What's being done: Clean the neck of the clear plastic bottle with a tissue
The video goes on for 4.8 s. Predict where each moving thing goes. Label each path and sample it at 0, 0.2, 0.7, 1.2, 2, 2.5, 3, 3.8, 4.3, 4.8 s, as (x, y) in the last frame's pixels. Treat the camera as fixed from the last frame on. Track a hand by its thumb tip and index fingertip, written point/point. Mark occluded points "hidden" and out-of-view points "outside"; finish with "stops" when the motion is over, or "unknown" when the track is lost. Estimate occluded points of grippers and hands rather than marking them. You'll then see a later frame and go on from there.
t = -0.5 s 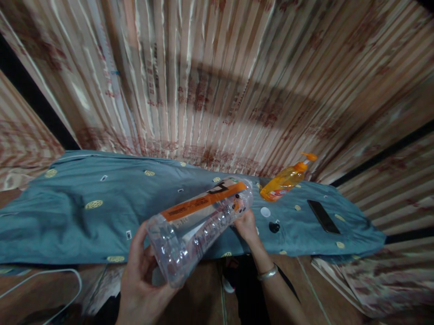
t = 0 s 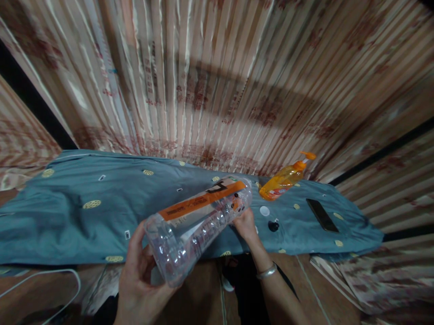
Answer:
left hand: (189, 254)/(152, 221) (190, 255)/(153, 221) (190, 255)/(153, 220) (189, 253)/(154, 221) (189, 252)/(153, 220) (190, 252)/(153, 220) (191, 254)/(153, 220) (186, 252)/(151, 219) (190, 263)/(157, 220) (185, 255)/(152, 220)

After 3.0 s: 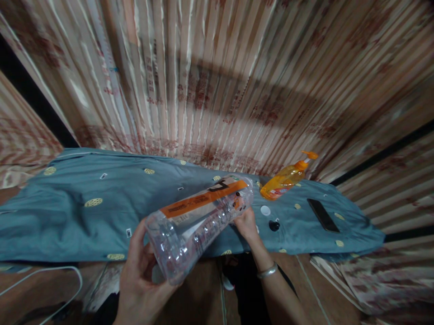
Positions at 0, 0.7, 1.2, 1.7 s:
left hand: (192, 252)/(155, 218) (187, 250)/(152, 217) (191, 261)/(158, 218) (186, 253)/(154, 218)

